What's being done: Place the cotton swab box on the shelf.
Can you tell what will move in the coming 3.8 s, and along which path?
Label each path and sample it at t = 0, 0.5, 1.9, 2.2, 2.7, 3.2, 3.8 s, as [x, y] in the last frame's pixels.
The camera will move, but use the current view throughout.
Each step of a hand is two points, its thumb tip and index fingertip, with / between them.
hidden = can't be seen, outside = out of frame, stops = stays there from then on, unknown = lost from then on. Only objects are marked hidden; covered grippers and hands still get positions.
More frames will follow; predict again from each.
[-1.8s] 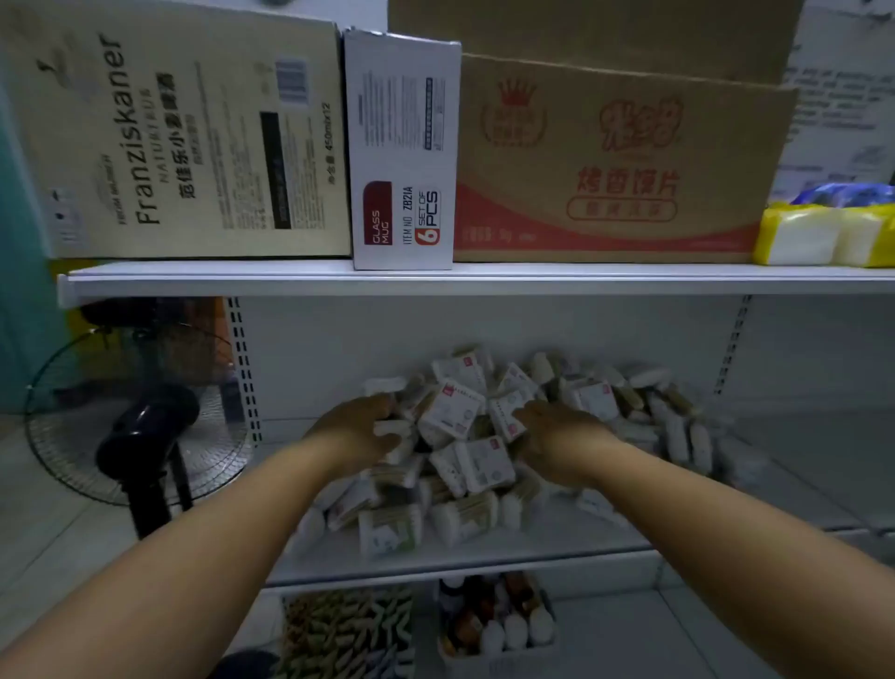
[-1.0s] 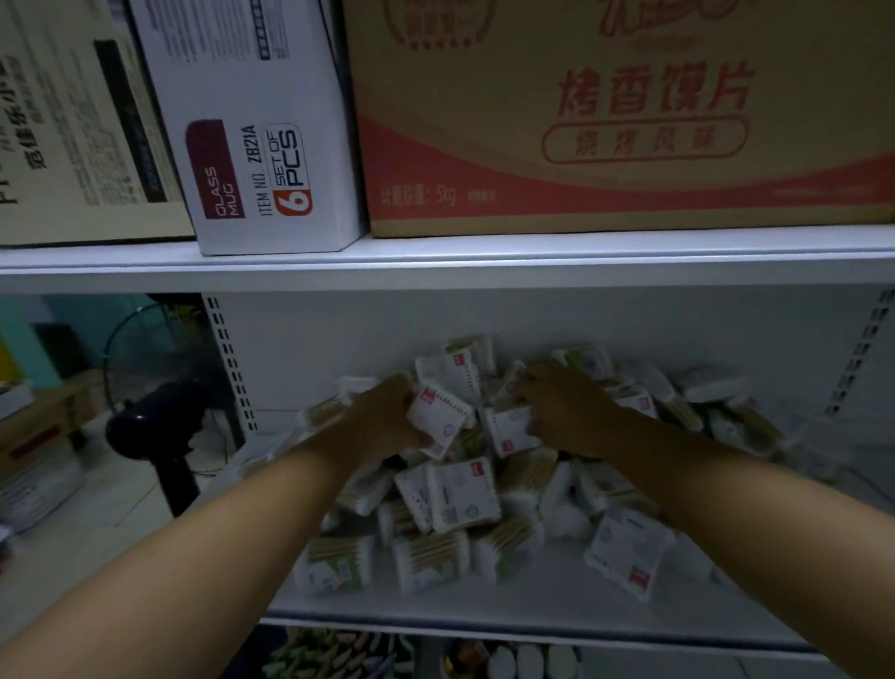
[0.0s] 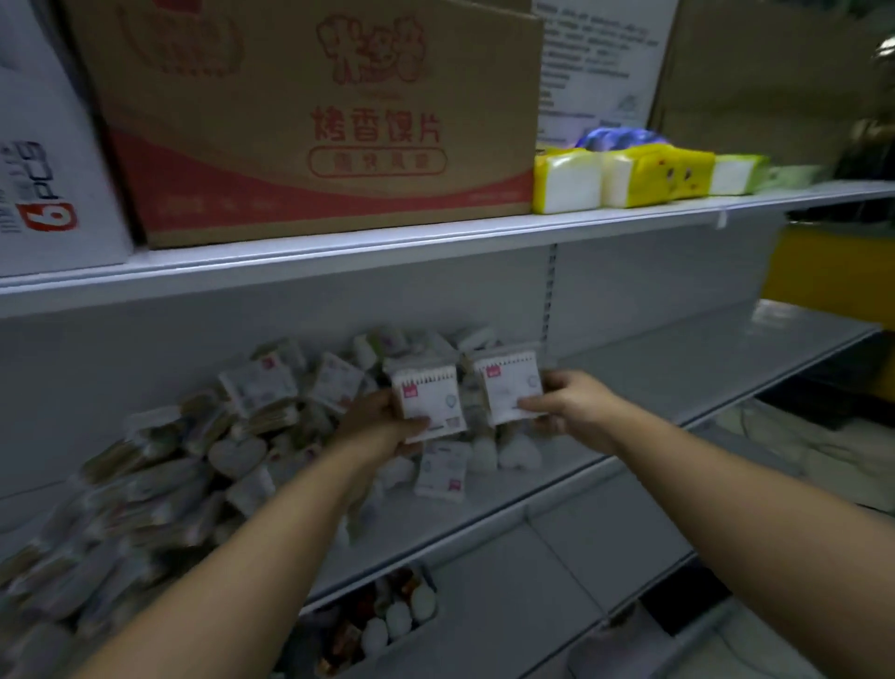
white cotton swab box: [429, 402] [585, 368] [569, 348] stops
white cotton swab box: [510, 385] [700, 343] [594, 340] stops
left hand: [430, 420]/[424, 399] [588, 383]/[581, 366] [569, 352]/[554, 343] [571, 352]/[553, 344] [604, 340]/[592, 331] [460, 485]/[403, 458] [293, 435]/[256, 399]
right hand: [515, 403]/[510, 387] [699, 369]/[700, 350] [599, 346]/[591, 339] [599, 349]/[589, 338] [615, 334]/[609, 331] [509, 432]/[469, 407] [356, 372]/[338, 360]

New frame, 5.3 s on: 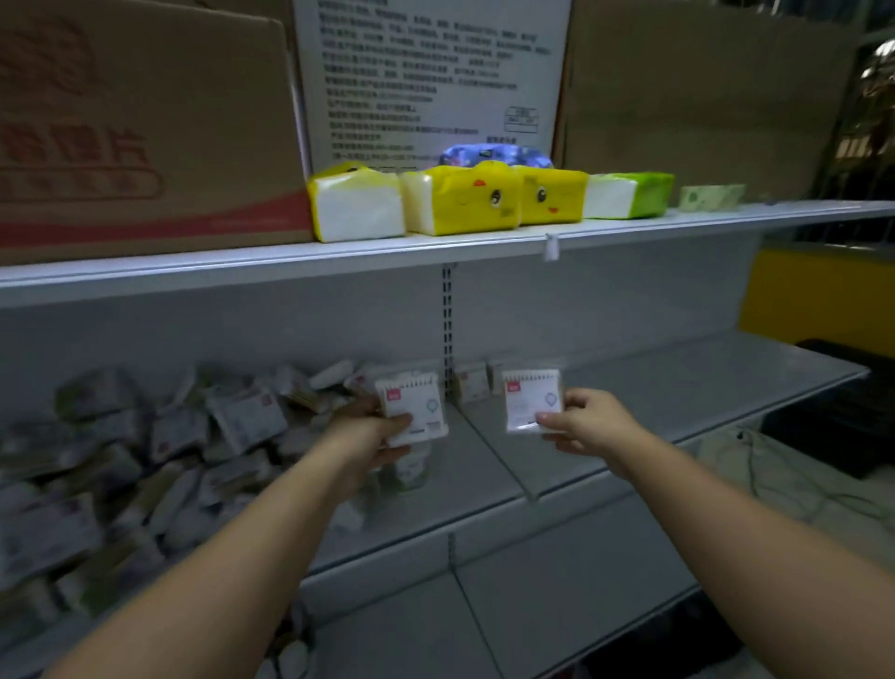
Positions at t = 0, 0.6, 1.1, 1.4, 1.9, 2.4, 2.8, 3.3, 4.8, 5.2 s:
white cotton swab box: [411, 407] [538, 388] [538, 371] stops
white cotton swab box: [531, 400] [601, 366] [587, 359] [569, 361] [563, 359] stops
white cotton swab box: [49, 539] [49, 539] [49, 539] [49, 539] [49, 539] [49, 539] [49, 539] [49, 539] [47, 475] [297, 442]
white cotton swab box: hidden hidden hidden hidden hidden hidden hidden hidden [156, 395] [404, 388]
left hand: [409, 417]/[409, 402] [535, 395]/[522, 385] [539, 374]/[526, 371] [535, 370]/[522, 369] [529, 373]/[527, 381] [532, 356]/[505, 358] [348, 473]/[277, 452] [129, 562]/[66, 549] [24, 464]/[18, 450] [283, 439]/[289, 416]
right hand: [535, 417]/[540, 411] [605, 378]/[613, 376] [589, 369]/[587, 364] [575, 371]/[575, 360] [566, 366]/[562, 363] [568, 361]/[579, 374] [434, 420]/[402, 393] [230, 463]/[208, 441] [164, 405]/[192, 358] [406, 399]/[412, 382]

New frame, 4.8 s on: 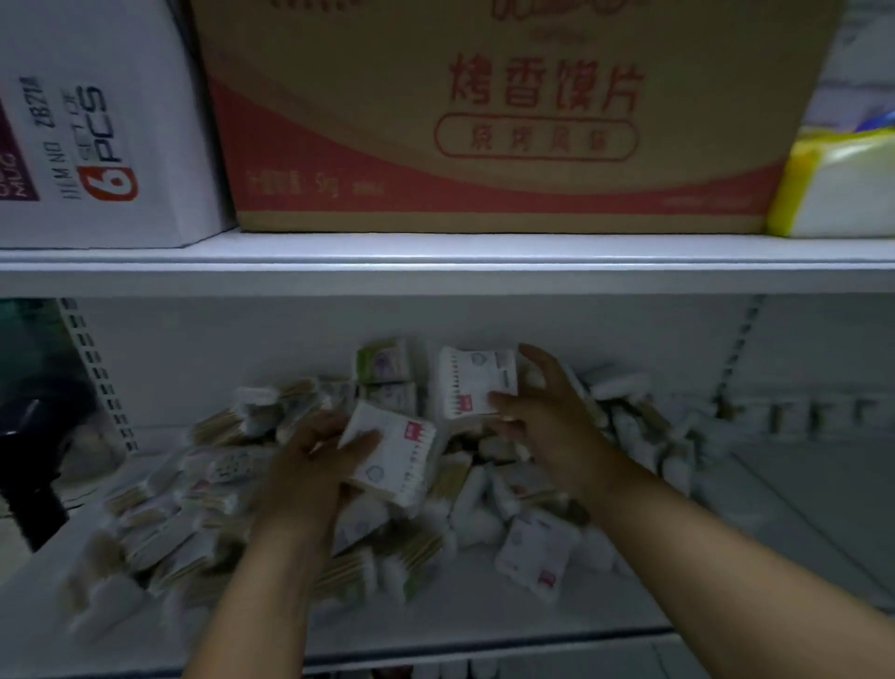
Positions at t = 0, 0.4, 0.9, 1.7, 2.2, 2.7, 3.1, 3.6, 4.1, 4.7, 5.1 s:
white cotton swab box: [390, 451] [631, 476] outside outside outside outside outside outside outside outside outside
white cotton swab box: [477, 382] [871, 454] outside outside outside outside outside outside outside outside outside
left hand: [374, 435]/[364, 418] [630, 471]/[631, 443] outside outside outside/[879, 388] outside outside outside outside outside outside
right hand: [488, 396]/[512, 348] [794, 457]/[798, 435] outside outside outside outside outside outside outside outside outside

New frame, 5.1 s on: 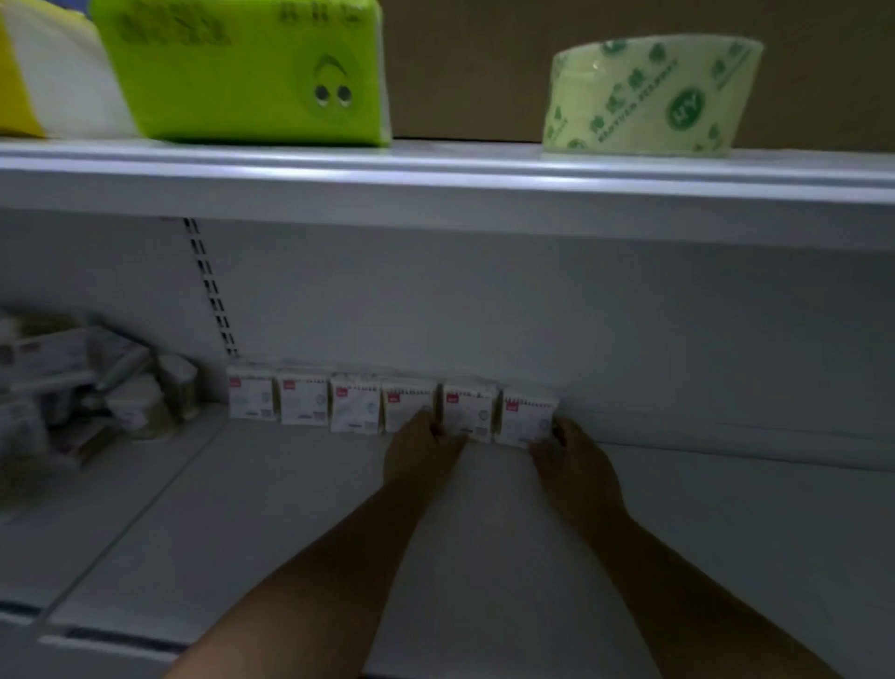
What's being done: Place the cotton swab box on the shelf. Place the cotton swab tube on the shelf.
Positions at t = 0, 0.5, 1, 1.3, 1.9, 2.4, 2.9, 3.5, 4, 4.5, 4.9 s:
left hand: [463, 427]/[442, 434] [239, 493]/[241, 482] [385, 469]/[388, 404] [416, 449]/[419, 393] outside outside outside outside outside outside outside
right hand: [531, 442]/[544, 419] [510, 453]/[559, 452] [528, 445]/[558, 440] [534, 423]/[544, 416] [168, 439]/[195, 384] outside outside outside outside outside outside

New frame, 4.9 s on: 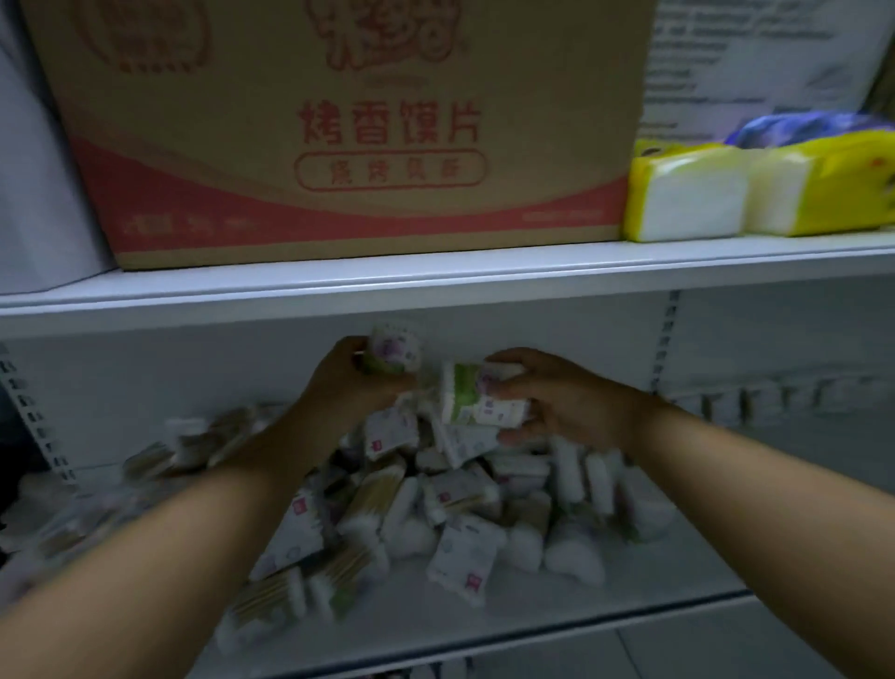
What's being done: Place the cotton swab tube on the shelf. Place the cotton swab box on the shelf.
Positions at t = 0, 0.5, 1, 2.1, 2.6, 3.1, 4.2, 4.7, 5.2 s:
green-labeled cotton swab tube: [393, 350] [887, 453] outside outside outside outside stops
green-labeled cotton swab tube: [484, 395] outside outside outside outside outside stops
left hand: [427, 382]/[401, 354] outside outside outside outside outside outside outside [881, 583]/[764, 549]
right hand: [483, 389]/[479, 367] outside outside outside outside outside outside outside [801, 501]/[740, 467]

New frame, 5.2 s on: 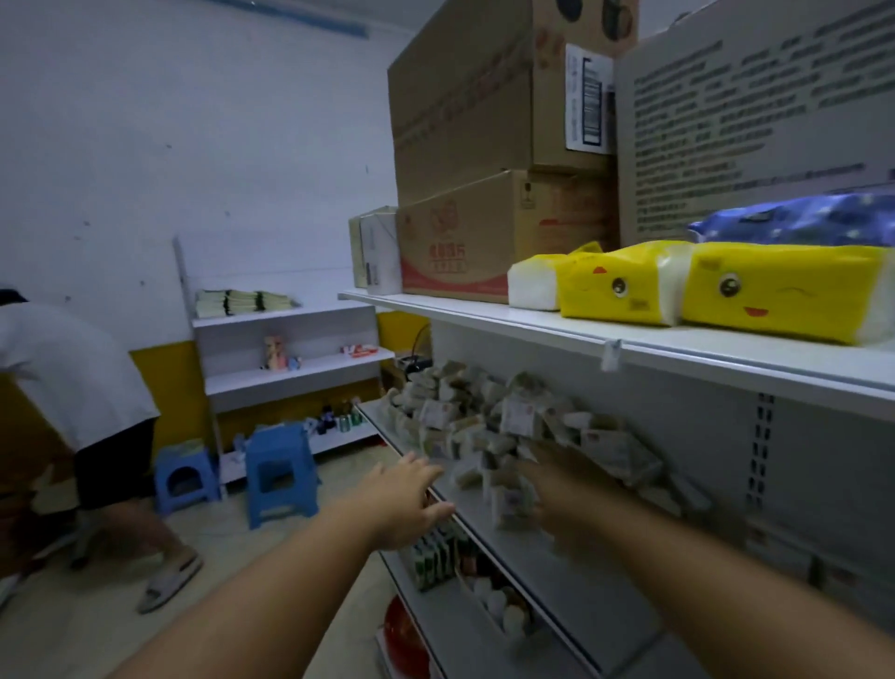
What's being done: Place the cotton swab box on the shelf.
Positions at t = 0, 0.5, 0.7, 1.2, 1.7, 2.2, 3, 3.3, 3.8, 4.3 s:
white cotton swab box: hidden hidden hidden [394, 370] [433, 365] [442, 358] [443, 405] [484, 462] [690, 547] [766, 579]
white cotton swab box: hidden hidden hidden [433, 362] [446, 358] [450, 350] [440, 434] [465, 515] [672, 608] [852, 655]
left hand: [457, 500]/[447, 460] [380, 418]/[387, 399] [373, 404]/[382, 390] [392, 372]/[396, 364] [430, 370]/[440, 359] [439, 351]/[442, 356] [444, 403]/[442, 386] [474, 458]/[499, 433] [678, 526]/[699, 507] [755, 569]/[760, 534]
right hand: [519, 495]/[506, 453] [435, 428]/[432, 404] [425, 414]/[429, 393] [440, 371]/[444, 351] [449, 359]/[455, 356] [459, 341]/[460, 345] [458, 424]/[457, 430] [472, 542]/[480, 522] [676, 659]/[705, 610] [838, 677]/outside

